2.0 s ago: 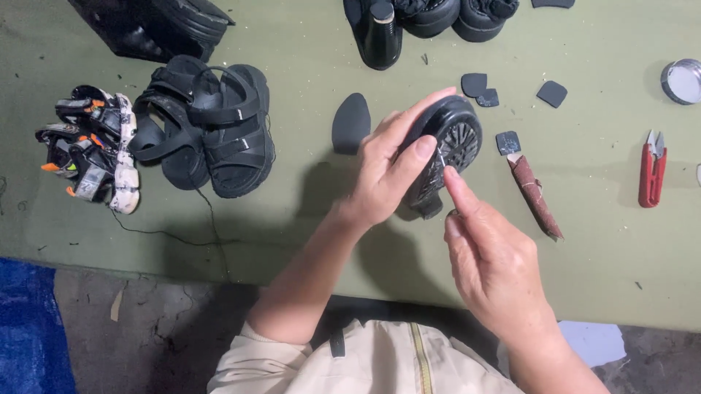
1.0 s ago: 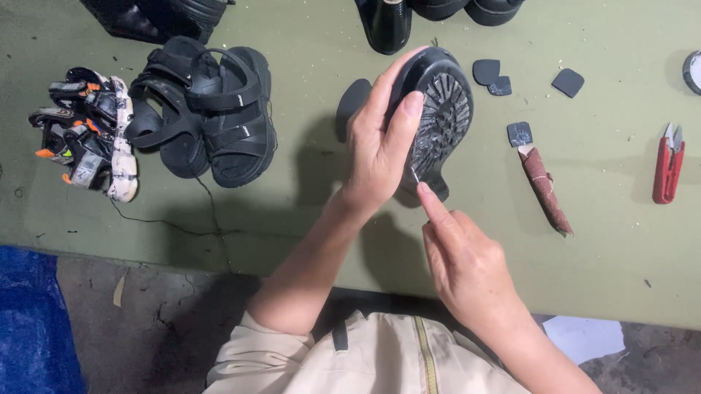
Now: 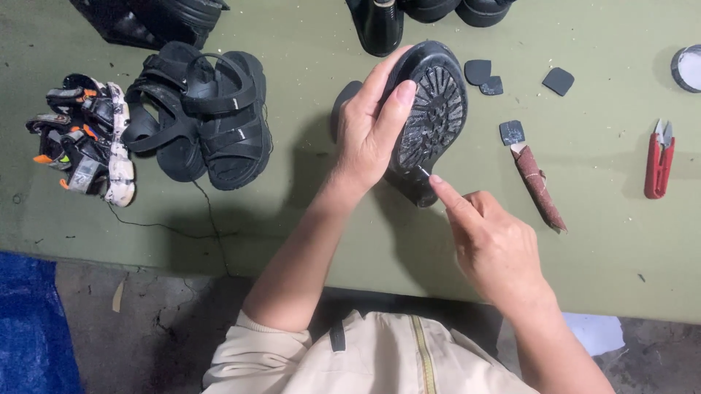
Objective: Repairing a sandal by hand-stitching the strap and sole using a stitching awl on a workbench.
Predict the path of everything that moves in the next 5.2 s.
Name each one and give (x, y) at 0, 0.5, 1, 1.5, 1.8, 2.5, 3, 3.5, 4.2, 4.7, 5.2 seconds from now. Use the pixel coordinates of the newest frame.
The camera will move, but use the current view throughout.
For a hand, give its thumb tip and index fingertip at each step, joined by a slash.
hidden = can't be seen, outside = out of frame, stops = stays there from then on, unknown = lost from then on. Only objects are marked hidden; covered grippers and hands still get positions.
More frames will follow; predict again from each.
black high-heeled sandal with treaded sole: (425, 120) (425, 130) (427, 138) (421, 123) (412, 127) (419, 127) (403, 132) (403, 133) (425, 125) (444, 129) (426, 112)
thin metal awl with wooden handle: (427, 174) (477, 150) (474, 140) (456, 154) (468, 148) (455, 116) (460, 140) (449, 139) (467, 133) (459, 108) (432, 112)
left hand: (404, 85)/(410, 52) (409, 97)/(418, 62) (404, 107)/(419, 74) (394, 89)/(410, 51) (387, 97)/(402, 64) (395, 98)/(414, 72) (369, 94)/(392, 72) (375, 95)/(397, 72) (402, 95)/(409, 63) (433, 118)/(447, 69) (409, 90)/(421, 41)
right hand: (460, 213)/(438, 181) (501, 198)/(488, 162) (501, 193)/(488, 152) (476, 203)/(461, 167) (498, 203)/(481, 162) (504, 159)/(469, 120) (499, 188)/(474, 148) (477, 190)/(462, 149) (495, 181)/(480, 142) (492, 161)/(476, 119) (467, 173)/(446, 120)

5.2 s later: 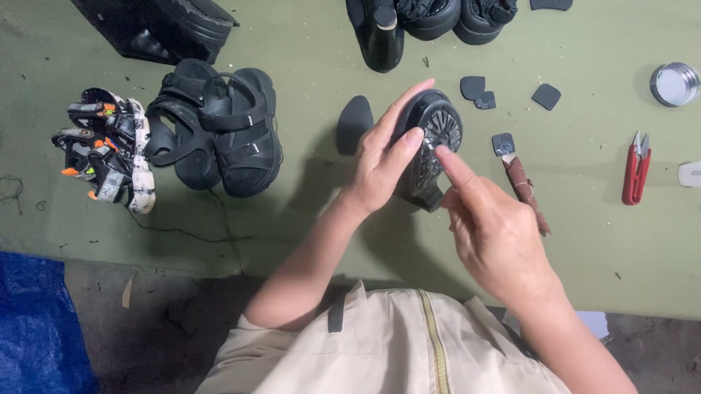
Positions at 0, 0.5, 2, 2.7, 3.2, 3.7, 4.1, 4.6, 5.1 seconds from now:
black high-heeled sandal with treaded sole: (428, 146) (419, 134) (445, 131) (423, 132) (432, 133) (432, 138) (434, 139) (438, 141) (432, 139)
thin metal awl with wooden handle: (434, 146) (424, 176) (485, 166) (434, 183) (420, 179) (457, 165) (438, 178) (488, 148) (473, 144)
left hand: (415, 129)/(425, 85) (399, 103)/(408, 72) (421, 124)/(431, 83) (401, 140)/(397, 78) (410, 144)/(408, 85) (409, 145)/(407, 85) (409, 146)/(408, 85) (414, 148)/(417, 88) (408, 146)/(407, 87)
right hand: (463, 196)/(445, 155) (452, 217)/(432, 184) (464, 152)/(468, 123) (441, 199)/(433, 173) (429, 195)/(422, 187) (465, 180)/(465, 179) (449, 188)/(447, 187) (498, 158)/(499, 159) (486, 160)/(477, 155)

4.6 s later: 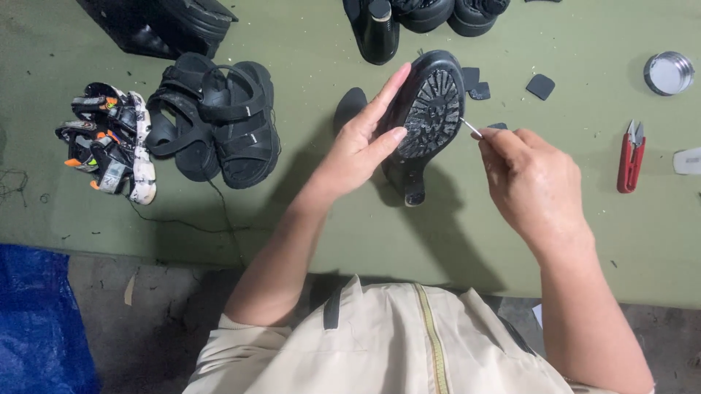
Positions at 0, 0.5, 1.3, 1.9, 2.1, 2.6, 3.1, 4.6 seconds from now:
black high-heeled sandal with treaded sole: (425, 123) (419, 121) (418, 118) (431, 133) (436, 136) (437, 134) (431, 131) (429, 139)
thin metal awl with wooden handle: (476, 132) (462, 129) (421, 175) (472, 120) (476, 117) (483, 121) (477, 138) (449, 132)
left hand: (403, 131)/(403, 71) (397, 129)/(394, 70) (398, 128)/(393, 70) (408, 148)/(412, 91) (412, 151)/(417, 96) (411, 149)/(415, 95) (407, 144)/(408, 88) (411, 163)/(405, 117)
right hand: (486, 142)/(487, 143) (474, 144)/(466, 141) (430, 193)/(423, 186) (487, 138)/(482, 89) (489, 134)/(485, 99) (495, 137)/(485, 102) (492, 158)/(477, 114) (469, 157)/(462, 150)

